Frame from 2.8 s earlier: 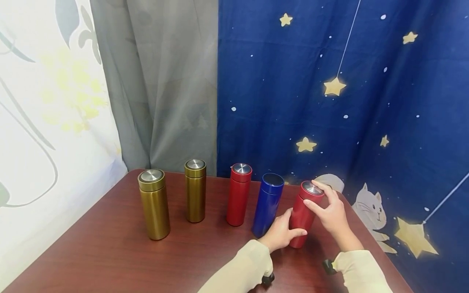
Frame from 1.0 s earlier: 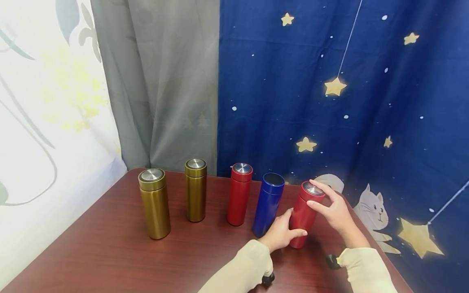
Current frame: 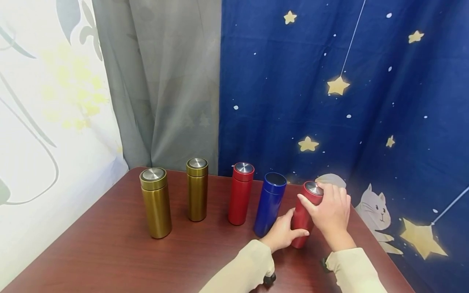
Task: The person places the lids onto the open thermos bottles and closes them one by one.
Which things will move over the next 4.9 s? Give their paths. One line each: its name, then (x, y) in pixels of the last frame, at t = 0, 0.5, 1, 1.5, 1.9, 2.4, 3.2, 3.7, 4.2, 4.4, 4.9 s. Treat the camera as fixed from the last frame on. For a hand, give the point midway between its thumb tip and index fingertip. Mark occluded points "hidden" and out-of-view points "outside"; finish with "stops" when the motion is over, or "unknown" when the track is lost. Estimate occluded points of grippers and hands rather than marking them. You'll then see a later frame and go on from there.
right hand: (307, 190) (308, 188) (306, 190) (305, 190) (305, 189) (307, 190) (305, 188) (306, 187) (305, 189) (306, 188) (311, 199)

